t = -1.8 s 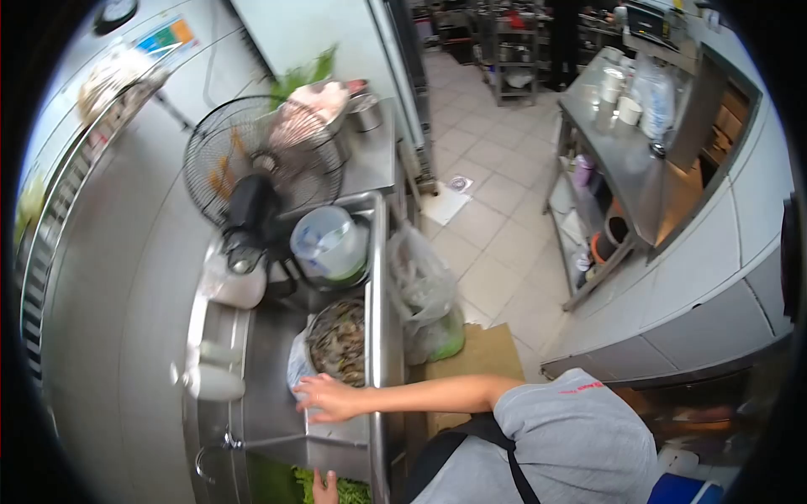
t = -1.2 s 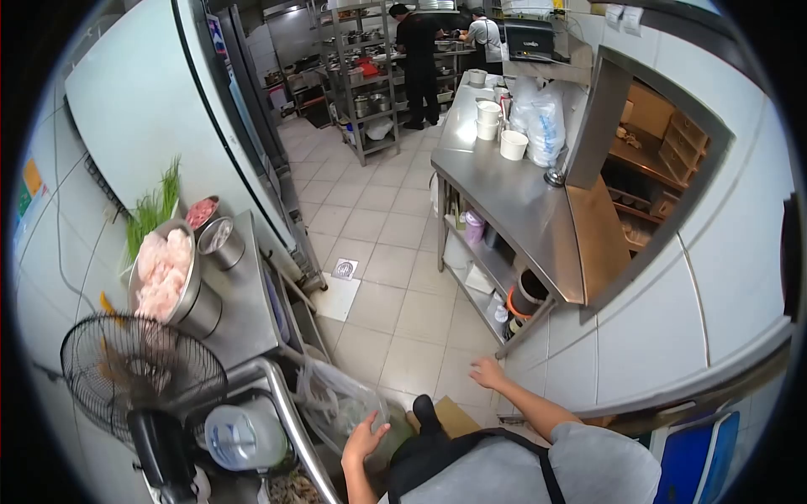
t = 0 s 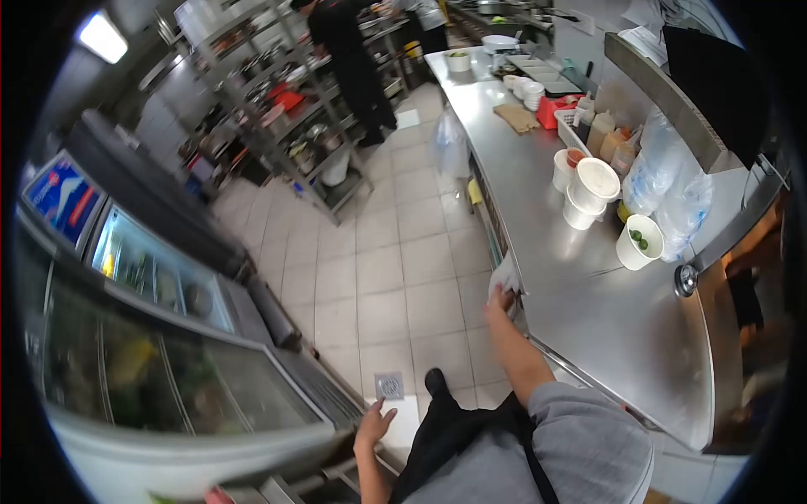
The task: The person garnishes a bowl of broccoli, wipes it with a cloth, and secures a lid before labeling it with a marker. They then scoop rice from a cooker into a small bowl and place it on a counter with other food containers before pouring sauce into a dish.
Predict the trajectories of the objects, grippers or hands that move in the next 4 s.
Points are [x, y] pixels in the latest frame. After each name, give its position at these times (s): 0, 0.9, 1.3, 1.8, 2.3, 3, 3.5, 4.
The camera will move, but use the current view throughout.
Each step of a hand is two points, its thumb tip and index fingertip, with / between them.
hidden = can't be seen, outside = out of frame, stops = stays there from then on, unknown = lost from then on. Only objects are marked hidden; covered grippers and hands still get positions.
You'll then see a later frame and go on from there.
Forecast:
white paper bowl of broccoli: [458, 60] [458, 60] [458, 60] [458, 60] [458, 60] [469, 69] [478, 60] [466, 68]
tan wiping cloth: [516, 117] [516, 117] [516, 117] [516, 117] [481, 93] [465, 80] [465, 80] [479, 88]
grey-white hand towel: [504, 276] [496, 269] [480, 207] hidden hidden hidden [495, 273] [495, 273]
left hand: [395, 406]/[382, 394] [492, 245]/[492, 247] [450, 175]/[452, 183] [454, 84]/[459, 86] [435, 49]/[437, 52] [456, 56]/[455, 58] [464, 51]/[463, 51] [456, 52]/[455, 50]
right hand: [497, 281]/[513, 288] [481, 262]/[477, 273] [473, 169]/[478, 175] [481, 93]/[484, 94] [482, 85]/[486, 86] [474, 64]/[475, 68] [479, 57]/[481, 62] [488, 89]/[491, 91]

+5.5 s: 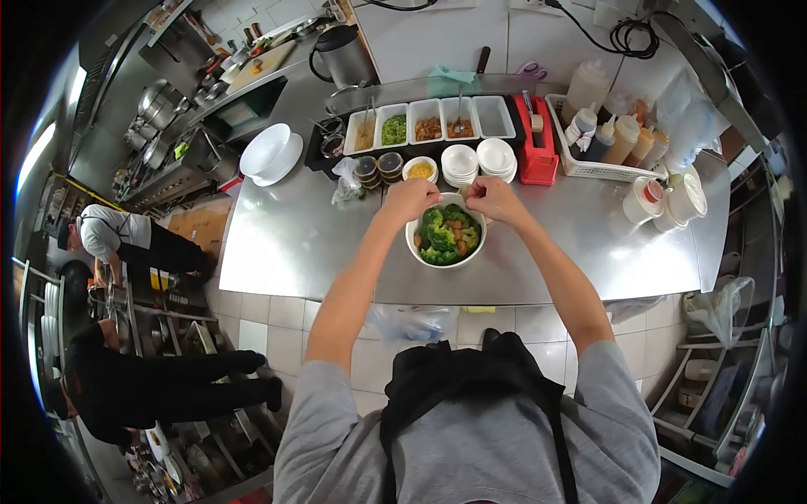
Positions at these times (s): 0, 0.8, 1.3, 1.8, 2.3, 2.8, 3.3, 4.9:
white paper bowl of broccoli: [445, 234] [447, 206] stops
tan wiping cloth: [468, 193] [487, 243] [476, 253] [503, 253] [613, 286] [620, 279] [562, 258] [547, 235]
left hand: [441, 190]/[433, 185] [399, 221]/[401, 228] [462, 260]/[461, 254] [508, 238]/[512, 238] [631, 277]/[638, 280] [635, 285]/[639, 282] [577, 279]/[571, 248] unknown
right hand: [471, 201]/[474, 199] [492, 238]/[498, 229] [482, 262]/[479, 252] [519, 260]/[519, 239] [641, 291]/[634, 283] [643, 303]/[638, 295] [573, 254]/[574, 239] unknown

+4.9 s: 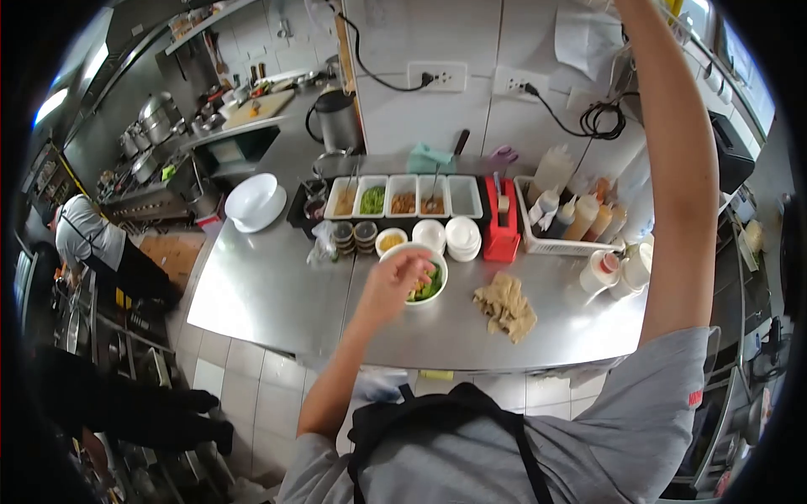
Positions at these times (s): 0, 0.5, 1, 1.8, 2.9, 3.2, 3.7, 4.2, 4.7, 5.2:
white paper bowl of broccoli: [424, 280] [424, 280] [424, 280] [424, 280] [424, 280] [424, 280] [412, 275] [419, 284] [420, 281] [443, 276]
small white-labelled bottle: [543, 208] [543, 208] [539, 206] [456, 259] [549, 212] stops
dark sauce squeeze bottle: [562, 218] [562, 218] [562, 218] [562, 218] [562, 218] [580, 211] [574, 211] [514, 291] [471, 284] [579, 220]

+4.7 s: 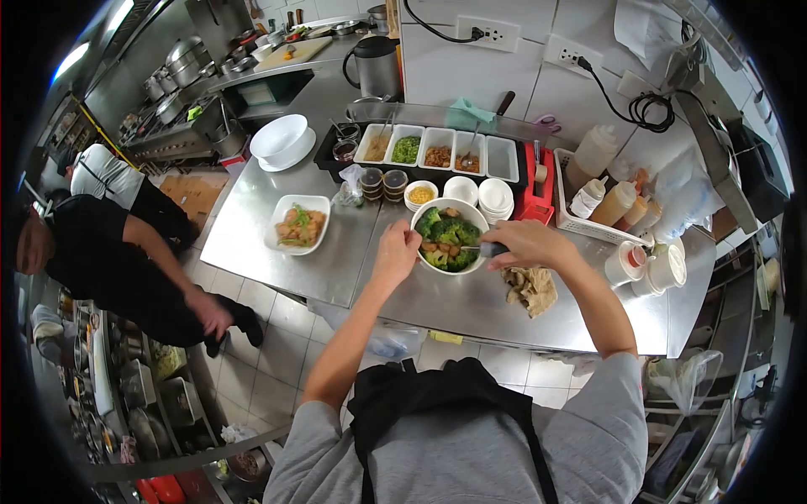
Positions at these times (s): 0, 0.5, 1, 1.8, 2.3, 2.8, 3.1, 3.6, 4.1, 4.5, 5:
white paper bowl of broccoli: [449, 237] [473, 236] [459, 249] stops
dark sauce squeeze bottle: [499, 249] [616, 205] [605, 205] stops
clear round plastic lid: hidden hidden hidden hidden hidden outside [497, 235] [462, 247] [460, 248] [469, 251] [469, 249]
left hand: [415, 231]/[410, 235] [435, 228]/[430, 234] [426, 241]/[422, 246] [412, 173]/[406, 172] unknown
right hand: [495, 269]/[489, 241] [608, 195]/[627, 186] [599, 198]/[616, 196] [626, 115]/[626, 107] unknown

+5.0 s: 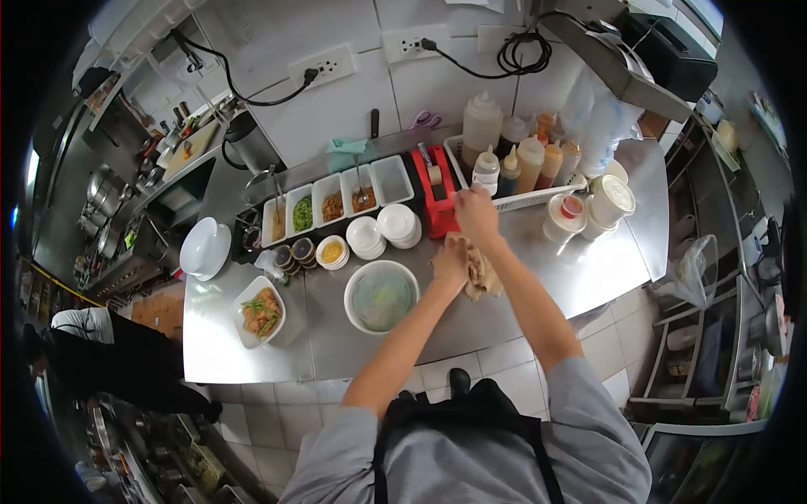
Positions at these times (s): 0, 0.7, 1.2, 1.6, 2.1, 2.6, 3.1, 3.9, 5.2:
white paper bowl of broccoli: [382, 299] [382, 299] [382, 299] [382, 299] [383, 300] [392, 299] [393, 301] [386, 317] [394, 301]
clear round plastic lid: [382, 296] [382, 296] [382, 296] [382, 296] [382, 298] [391, 298] [391, 300] [386, 315] [394, 300]
marker pen: [425, 154] [425, 154] [425, 154] [425, 154] [425, 154] [425, 154] [422, 152] [376, 263] [413, 286]
black marker cap: hidden hidden hidden hidden hidden hidden hidden [366, 297] [350, 307]
left hand: [464, 252]/[461, 244] [441, 207]/[451, 213] [452, 210]/[456, 212] [315, 265]/[314, 262] [353, 293]/[350, 290] [351, 299]/[367, 296] [357, 299]/[367, 309] [370, 300]/[378, 308] [361, 297]/[354, 300]
right hand: [452, 195]/[460, 195] [488, 328]/[488, 340] [483, 341]/[484, 350] [437, 314]/[449, 322] [418, 307]/[427, 305] [435, 284]/[426, 271] [415, 153]/[432, 154] [348, 282]/[362, 291] [380, 296]/[396, 295]

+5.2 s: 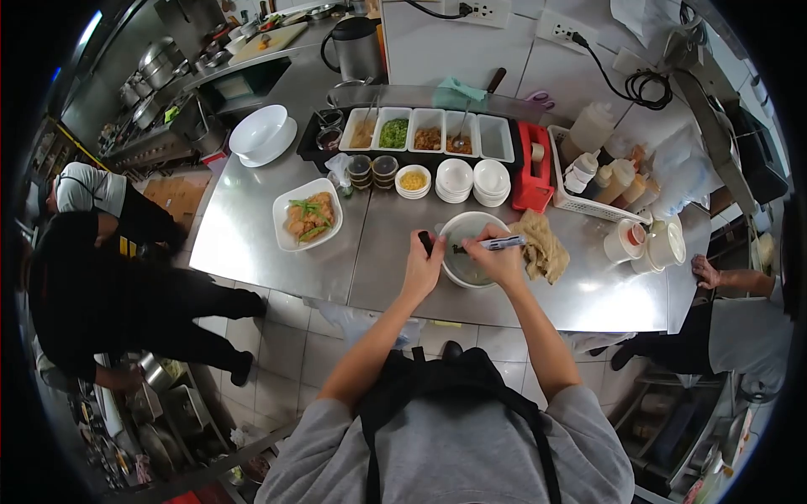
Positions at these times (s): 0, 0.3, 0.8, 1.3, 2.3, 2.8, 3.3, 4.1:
white paper bowl of broccoli: [474, 251] [471, 250] [464, 250] [438, 256] [432, 258] [433, 258] [436, 248] [436, 248]
clear round plastic lid: [474, 249] [471, 249] [464, 249] [440, 254] [434, 256] [436, 256] [433, 247] [433, 247]
marker pen: [499, 243] [502, 241] [503, 241] [491, 237] [490, 237] [495, 234] [495, 230] [548, 147]
black marker cap: [426, 241] [426, 242] [418, 244] [391, 254] [384, 257] [384, 257] [391, 259] hidden
left hand: [444, 235]/[430, 235] [444, 235]/[431, 236] [434, 237]/[422, 237] [406, 246]/[394, 247] [398, 249]/[386, 250] [398, 249]/[386, 250] [394, 264]/[388, 248] [406, 261]/[369, 232]
right hand: [466, 240]/[480, 245] [472, 235]/[485, 243] [473, 233]/[485, 242] [456, 231]/[468, 239] [456, 235]/[468, 241] [465, 231]/[475, 238] [460, 225]/[471, 229] [520, 129]/[529, 131]

